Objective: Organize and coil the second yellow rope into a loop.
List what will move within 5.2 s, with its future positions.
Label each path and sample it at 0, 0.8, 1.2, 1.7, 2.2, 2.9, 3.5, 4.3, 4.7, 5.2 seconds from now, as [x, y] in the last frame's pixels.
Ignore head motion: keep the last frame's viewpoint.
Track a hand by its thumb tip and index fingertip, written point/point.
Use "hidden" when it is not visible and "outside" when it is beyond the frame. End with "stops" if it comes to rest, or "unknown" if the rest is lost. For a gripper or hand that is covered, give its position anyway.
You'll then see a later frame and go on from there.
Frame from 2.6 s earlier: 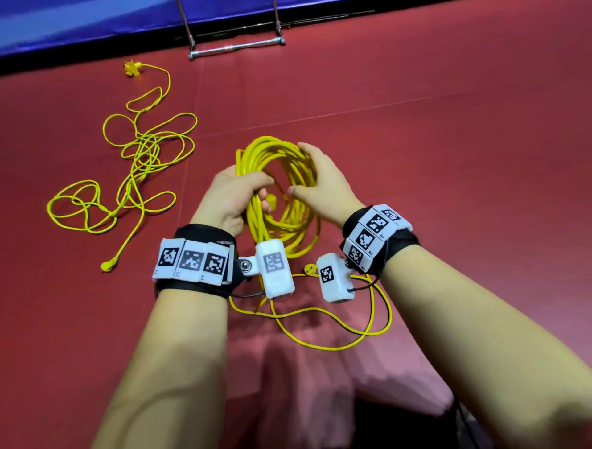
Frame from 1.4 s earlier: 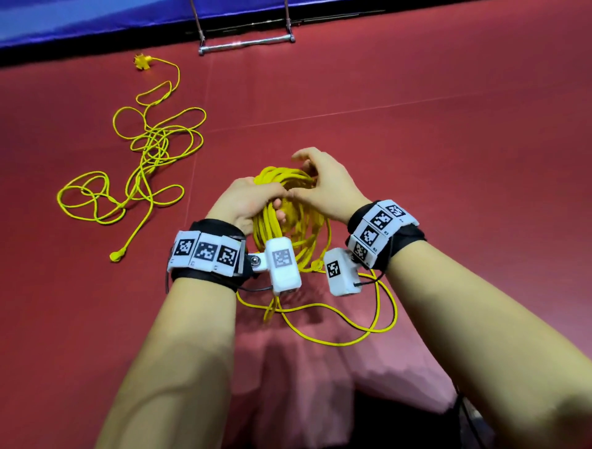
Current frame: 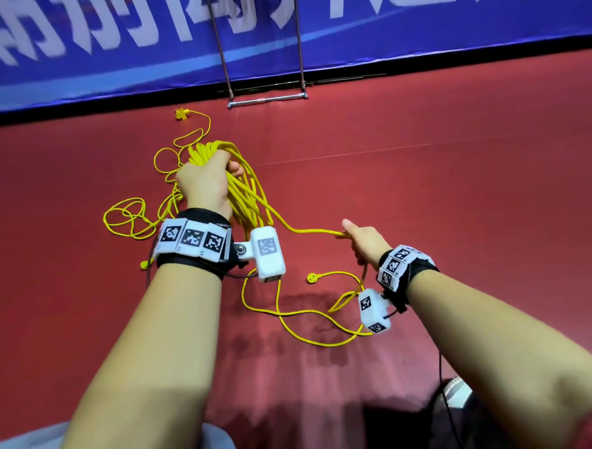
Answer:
yellow extension cord: [236, 187] [282, 195] [298, 198] [294, 207] [278, 196] [275, 192] [280, 195] [279, 201] [280, 202] [248, 191]
left hand: [232, 160]/[230, 162] [283, 174]/[282, 175] [300, 181]/[303, 182] [299, 188]/[300, 186] [278, 178]/[278, 176] [272, 170]/[274, 170] [278, 180]/[274, 177] [287, 175]/[287, 181] [289, 179]/[288, 185] [237, 166]/[234, 171]
right hand: [341, 223]/[342, 245] [323, 199]/[321, 192] [315, 205]/[308, 179] [299, 219]/[292, 200] [295, 207]/[293, 188] [294, 192]/[285, 187] [319, 170]/[319, 169] [291, 201]/[284, 182] [284, 196]/[289, 188] [319, 225]/[320, 227]

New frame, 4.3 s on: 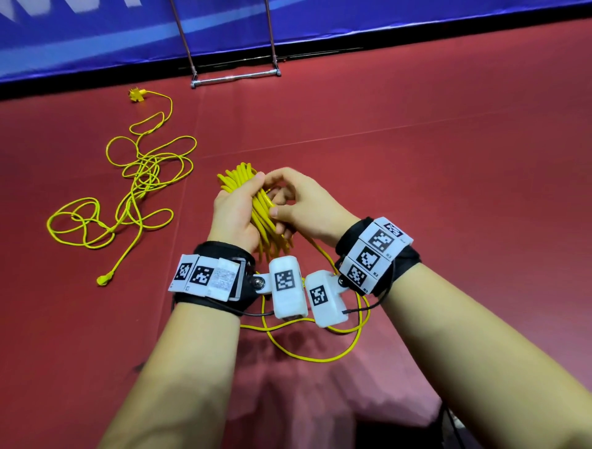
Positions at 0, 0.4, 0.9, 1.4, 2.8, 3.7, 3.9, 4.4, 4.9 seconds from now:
yellow extension cord: [260, 210] [262, 212] [219, 199] [224, 198] [277, 218] [237, 211] [251, 212] [269, 212] [274, 216]
left hand: [268, 176]/[268, 183] [271, 181]/[271, 189] [201, 166]/[198, 174] [213, 169]/[209, 176] [280, 195]/[281, 192] [232, 188]/[234, 182] [245, 187]/[247, 182] [267, 182]/[273, 188] [278, 182]/[282, 185]
right hand: [276, 211]/[265, 186] [266, 205]/[273, 195] [310, 234]/[313, 237] [331, 224]/[345, 235] [289, 211]/[272, 190] [334, 193]/[330, 199] [343, 165]/[339, 171] [292, 194]/[274, 177] [279, 196]/[273, 185]

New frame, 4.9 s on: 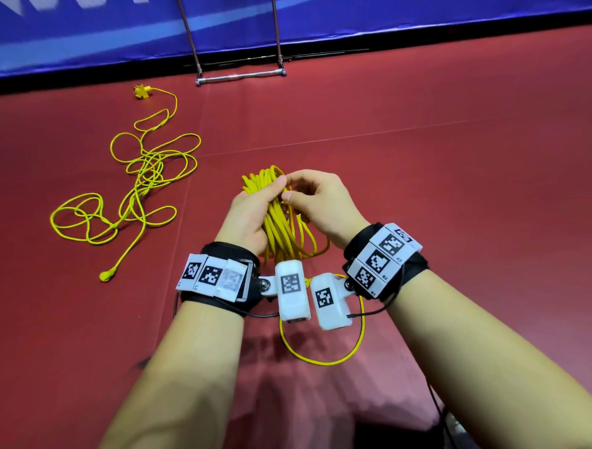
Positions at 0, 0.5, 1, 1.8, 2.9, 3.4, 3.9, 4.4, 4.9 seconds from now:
yellow extension cord: [281, 216] [281, 213] [250, 204] [218, 195] [279, 216] [275, 210] [298, 223] [301, 230] [270, 214]
left hand: [286, 182]/[290, 185] [282, 179]/[282, 194] [236, 179]/[232, 183] [202, 165]/[193, 172] [286, 192]/[290, 193] [278, 194]/[282, 196] [294, 200]/[296, 201] [300, 206]/[300, 209] [272, 192]/[274, 195]
right hand: [287, 196]/[281, 185] [289, 207]/[277, 190] [299, 225]/[296, 223] [323, 227]/[331, 232] [299, 205]/[285, 190] [298, 208]/[292, 197] [333, 175]/[333, 193] [353, 194]/[348, 202] [293, 235]/[283, 227]

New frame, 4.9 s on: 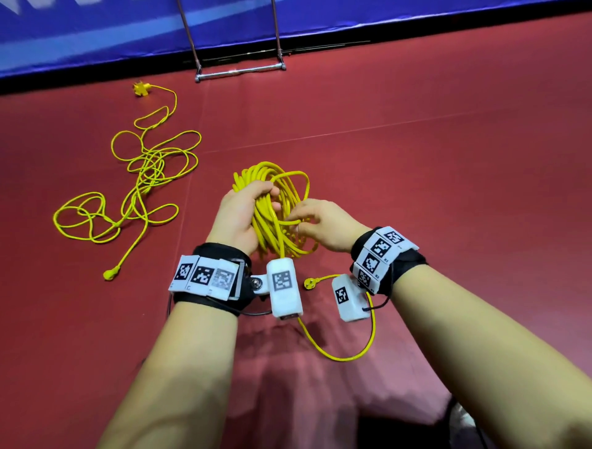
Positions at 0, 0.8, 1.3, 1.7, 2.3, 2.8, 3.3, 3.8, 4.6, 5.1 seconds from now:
yellow extension cord: [272, 210] [251, 207] [268, 212] [255, 207] [220, 189] [266, 208] [281, 221] [289, 225] [261, 212] [270, 217]
left hand: [274, 188]/[276, 191] [256, 184]/[257, 184] [279, 185]/[280, 194] [250, 187]/[248, 190] [200, 168]/[192, 174] [271, 193]/[267, 192] [289, 204]/[288, 203] [300, 211]/[304, 204] [266, 194]/[267, 194] [272, 188]/[276, 196]
right hand: [295, 231]/[285, 224] [267, 230]/[280, 229] [278, 203]/[286, 216] [291, 233]/[292, 220] [336, 251]/[346, 262] [347, 207]/[336, 201] [316, 212]/[302, 194] [303, 196]/[303, 189] [283, 241]/[285, 234] [279, 222]/[284, 222]

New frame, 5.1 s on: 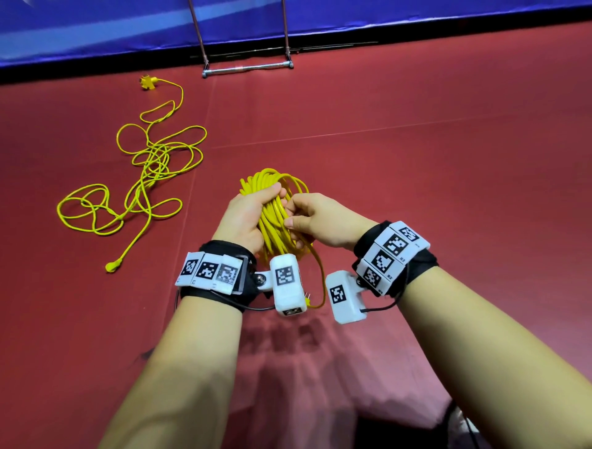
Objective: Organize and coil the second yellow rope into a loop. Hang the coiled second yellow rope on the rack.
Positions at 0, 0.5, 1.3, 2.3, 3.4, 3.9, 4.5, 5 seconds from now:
yellow extension cord: [277, 215] [240, 194] [266, 186] [279, 214] [310, 232] [306, 206] [296, 28] hidden
left hand: [279, 186]/[283, 194] [229, 160]/[226, 167] [251, 159]/[241, 165] [279, 180]/[278, 185] [313, 234]/[312, 215] [291, 194]/[283, 195] [269, 10]/[264, 10] unknown
right hand: [286, 220]/[291, 221] [329, 232]/[334, 236] [369, 216]/[368, 217] [333, 174]/[318, 175] [313, 216]/[317, 203] [309, 188]/[316, 188] [300, 6]/[313, 8] unknown

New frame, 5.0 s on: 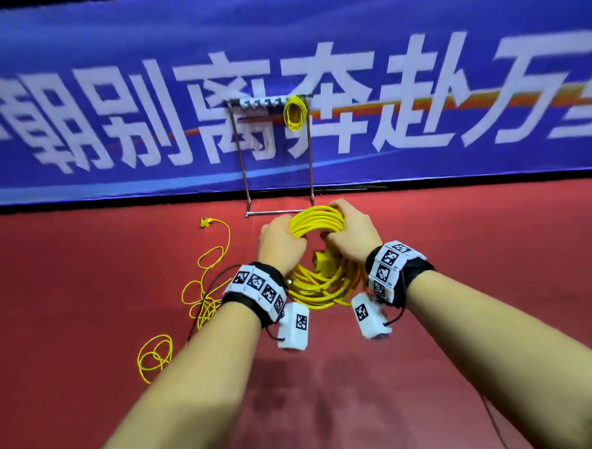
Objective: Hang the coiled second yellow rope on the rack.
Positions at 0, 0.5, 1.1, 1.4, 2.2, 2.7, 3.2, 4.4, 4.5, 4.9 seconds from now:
yellow extension cord: [321, 258] [258, 153] [259, 118] [268, 99] [265, 92] [273, 96] [275, 109] stops
left hand: [300, 239]/[298, 237] [233, 144]/[234, 136] [249, 101]/[256, 87] [260, 90]/[259, 87] [258, 88]/[258, 85] [268, 91]/[266, 91] [271, 104]/[270, 105] stops
right hand: [324, 237]/[324, 214] [264, 131]/[265, 128] [260, 103]/[257, 99] [269, 86]/[267, 81] [264, 87]/[267, 82] [274, 96]/[275, 94] [278, 106]/[279, 106] [277, 110]/[277, 109] stops

